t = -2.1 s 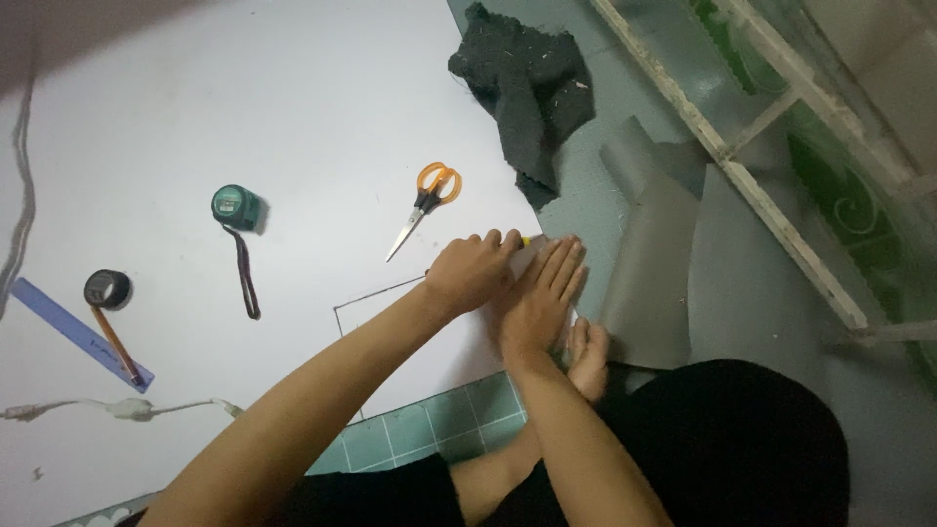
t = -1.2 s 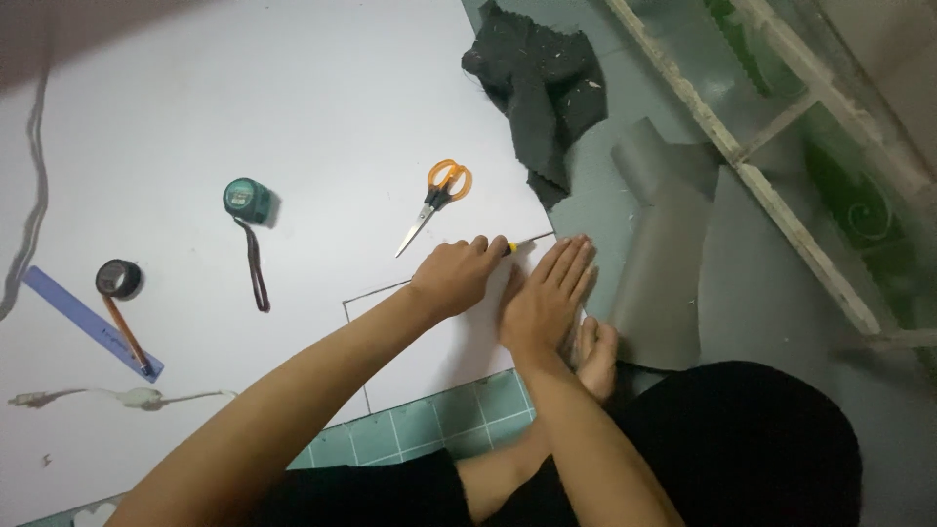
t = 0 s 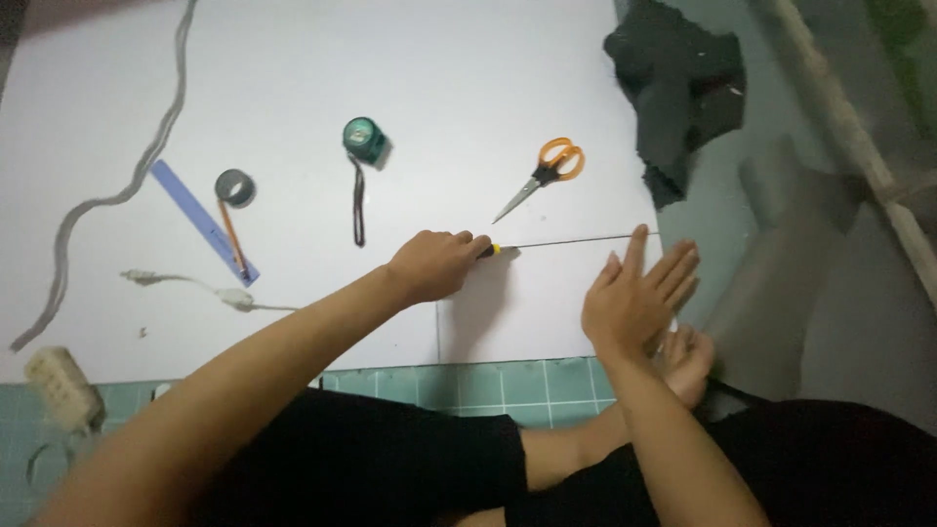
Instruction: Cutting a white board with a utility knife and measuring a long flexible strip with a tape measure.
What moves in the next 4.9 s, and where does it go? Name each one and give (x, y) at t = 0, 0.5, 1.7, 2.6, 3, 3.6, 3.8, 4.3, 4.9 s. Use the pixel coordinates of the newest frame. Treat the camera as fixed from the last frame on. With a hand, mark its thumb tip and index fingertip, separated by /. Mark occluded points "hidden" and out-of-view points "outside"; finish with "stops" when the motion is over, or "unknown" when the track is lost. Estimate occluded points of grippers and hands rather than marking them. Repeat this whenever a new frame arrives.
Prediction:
yellow and black utility knife: (486, 252) (410, 251) (428, 271) (439, 293) (431, 328) (418, 385) (408, 382) (369, 309) (421, 315)
left hand: (466, 257)/(482, 241) (396, 258)/(402, 246) (436, 292)/(423, 279) (446, 320)/(437, 313) (437, 345)/(437, 349) (441, 360)/(436, 363) (426, 367)/(424, 376) (372, 229)/(390, 230) (425, 297)/(445, 285)
right hand: (613, 255)/(644, 228) (612, 253)/(642, 230) (442, 267)/(440, 239) (443, 265)/(441, 237) (445, 263)/(445, 235) (445, 265)/(444, 236) (445, 264)/(446, 234) (449, 212)/(450, 200) (462, 334)/(456, 326)

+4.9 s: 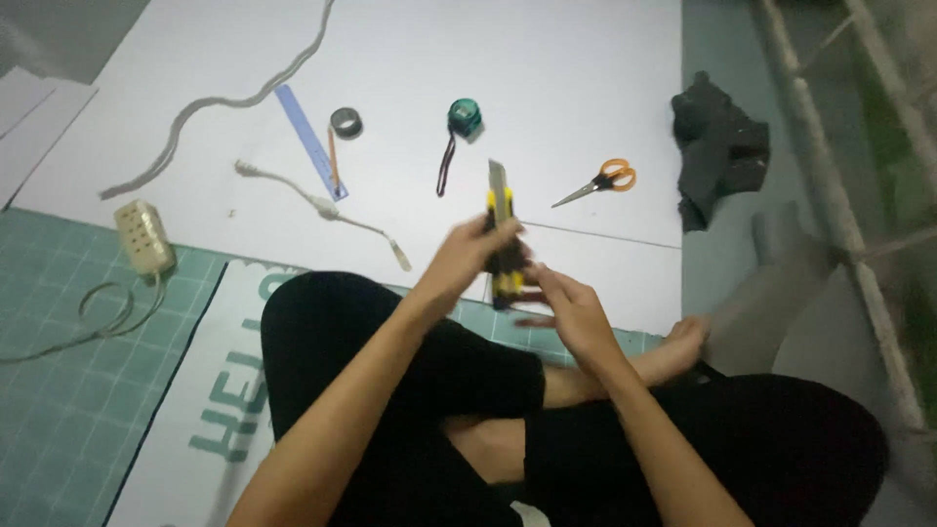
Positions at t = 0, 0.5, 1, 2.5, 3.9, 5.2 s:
yellow and black utility knife: (504, 242) (478, 286) hidden (468, 239) (543, 263) (434, 218)
left hand: (522, 219)/(522, 229) (465, 297)/(458, 286) (462, 305)/(459, 304) (485, 262)/(461, 246) (556, 285)/(552, 277) (506, 269)/(486, 278)
right hand: (531, 264)/(517, 268) (502, 304)/(518, 276) (503, 302)/(519, 273) (512, 279)/(525, 260) (517, 316)/(514, 296) (682, 261)/(703, 265)

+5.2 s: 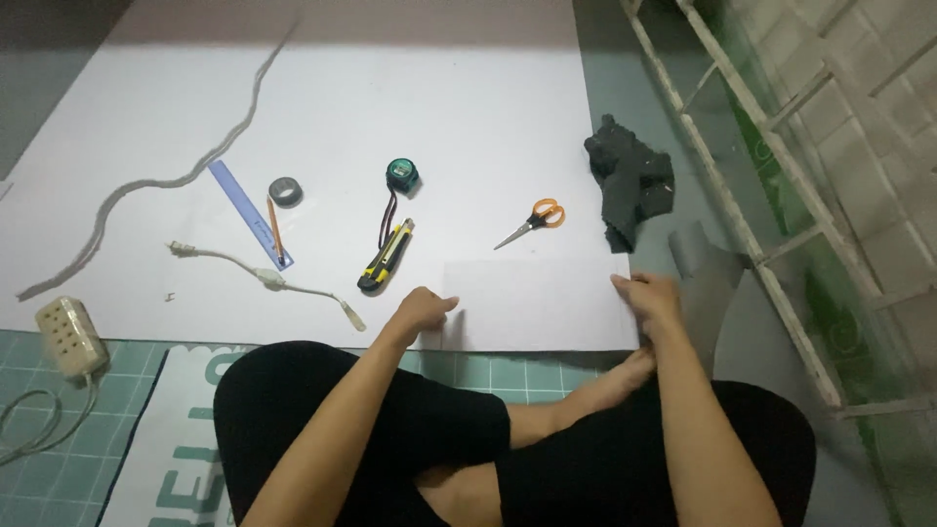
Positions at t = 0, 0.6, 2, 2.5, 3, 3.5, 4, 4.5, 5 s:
rectangular white board piece: (539, 305) (544, 248) (555, 287) (557, 268) (557, 206) (563, 190) (552, 233) stops
dark gray cloth: (630, 179) (630, 179) (630, 179) (630, 179) (694, 143) (751, 89) (518, 303) (529, 306) (560, 309)
left hand: (460, 300)/(442, 311) (434, 231)/(435, 229) (515, 257)/(499, 258) (504, 276)/(487, 296) (489, 239)/(485, 256) (485, 233)/(487, 250) (485, 260)/(521, 280) (499, 250)/(511, 264) (485, 279)/(453, 242)
right hand: (615, 278)/(634, 281) (705, 245)/(698, 238) (590, 269)/(593, 277) (579, 251)/(576, 268) (769, 125)/(774, 123) (830, 61)/(842, 29) (479, 345)/(473, 312) (591, 288)/(559, 274) (658, 286)/(622, 259)

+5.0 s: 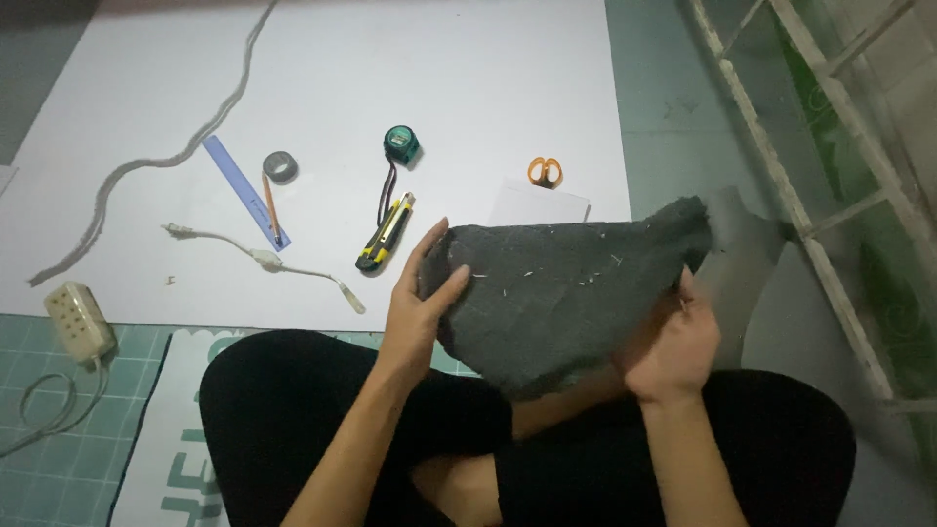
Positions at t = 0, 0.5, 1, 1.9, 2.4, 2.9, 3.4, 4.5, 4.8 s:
rectangular white board piece: (534, 208) (534, 208) (534, 208) (534, 208) (534, 208) (534, 208) (534, 208) (534, 208) (554, 222)
dark gray cloth: (564, 300) (813, 282) (909, 300) (660, 251) (604, 258) (593, 263) (369, 267) (490, 214) (529, 279)
left hand: (478, 268)/(446, 224) (777, 331)/(817, 275) (816, 271)/(772, 249) (560, 275)/(542, 194) (524, 287)/(499, 182) (496, 244)/(477, 233) (115, 327)/(114, 287) (450, 237)/(470, 191) (546, 313)/(537, 292)
right hand: (677, 272)/(636, 240) (926, 297)/(882, 255) outside (817, 238)/(795, 236) (749, 238)/(732, 239) (723, 251)/(691, 230) (447, 231)/(397, 210) (569, 230)/(575, 227) (525, 331)/(535, 343)

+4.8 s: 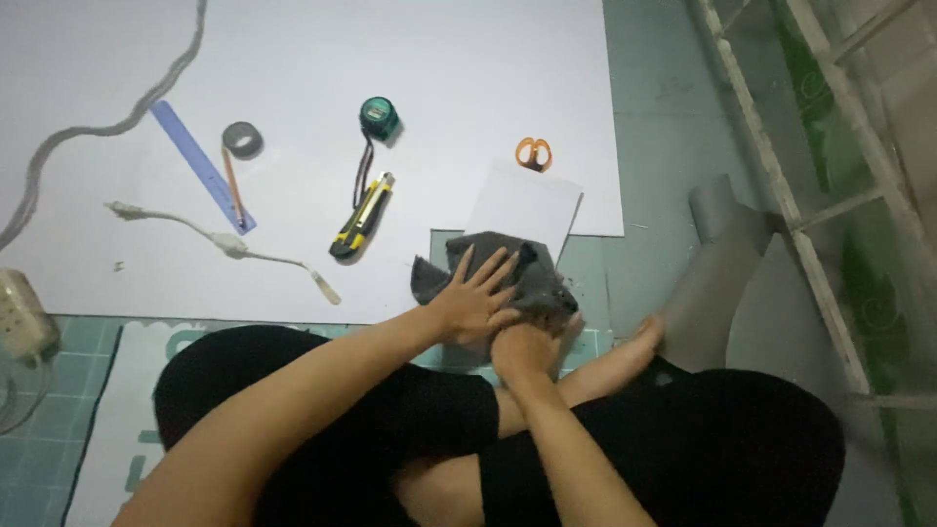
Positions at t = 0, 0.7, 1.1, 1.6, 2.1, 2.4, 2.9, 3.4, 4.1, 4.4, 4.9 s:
rectangular white board piece: (520, 222) (513, 242) (491, 258) (467, 288) (437, 258) (455, 262) (469, 231) (483, 311) (589, 242) (588, 266) (523, 277)
dark gray cloth: (501, 278) (478, 279) (489, 320) (475, 218) (395, 217) (388, 228) (479, 277) (451, 205) (482, 234) (353, 197) (365, 196)
left hand: (519, 316)/(510, 290) (477, 318)/(489, 294) (482, 348)/(492, 347) (436, 238)/(461, 217) (442, 248)/(429, 237) (439, 264)/(416, 244) (534, 315)/(535, 293) (496, 219)/(466, 191) (464, 265)/(466, 249) (326, 190)/(355, 207) (340, 188)/(367, 211)
right hand: (499, 330)/(511, 342) (506, 303)/(549, 275) (542, 315)/(533, 282) (517, 259)/(535, 259) (478, 254)/(474, 230) (531, 245)/(537, 229) (526, 276)/(528, 237) (519, 276)/(519, 239) (613, 258)/(622, 254) (622, 291)/(648, 310) (535, 243)/(572, 263)

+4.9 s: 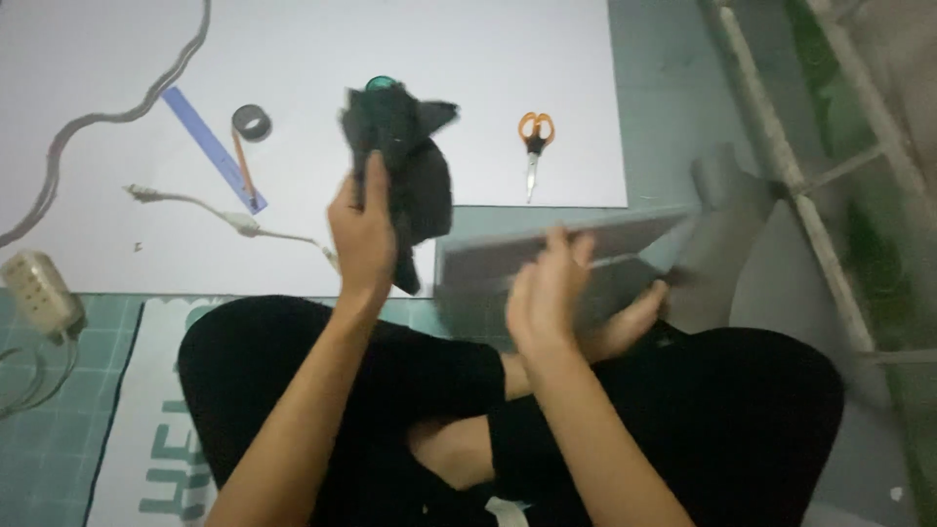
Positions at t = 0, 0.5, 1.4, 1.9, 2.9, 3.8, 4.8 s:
rectangular white board piece: (549, 252) (546, 253) (546, 253) (546, 253) (542, 244) (442, 186) (394, 184)
dark gray cloth: (400, 164) (605, 47) (669, 130) stops
left hand: (375, 155)/(400, 180) (620, 97)/(573, 65) outside/(259, 503) (367, 457)/(374, 408) (466, 221)/(426, 213) (262, 182)/(284, 179) (194, 207)/(223, 203)
right hand: (565, 215)/(600, 237) (692, 229)/(682, 222) (682, 239)/(670, 238) (651, 242)/(652, 239) (645, 226)/(640, 224) (635, 206)/(639, 202) (604, 214)/(611, 201)

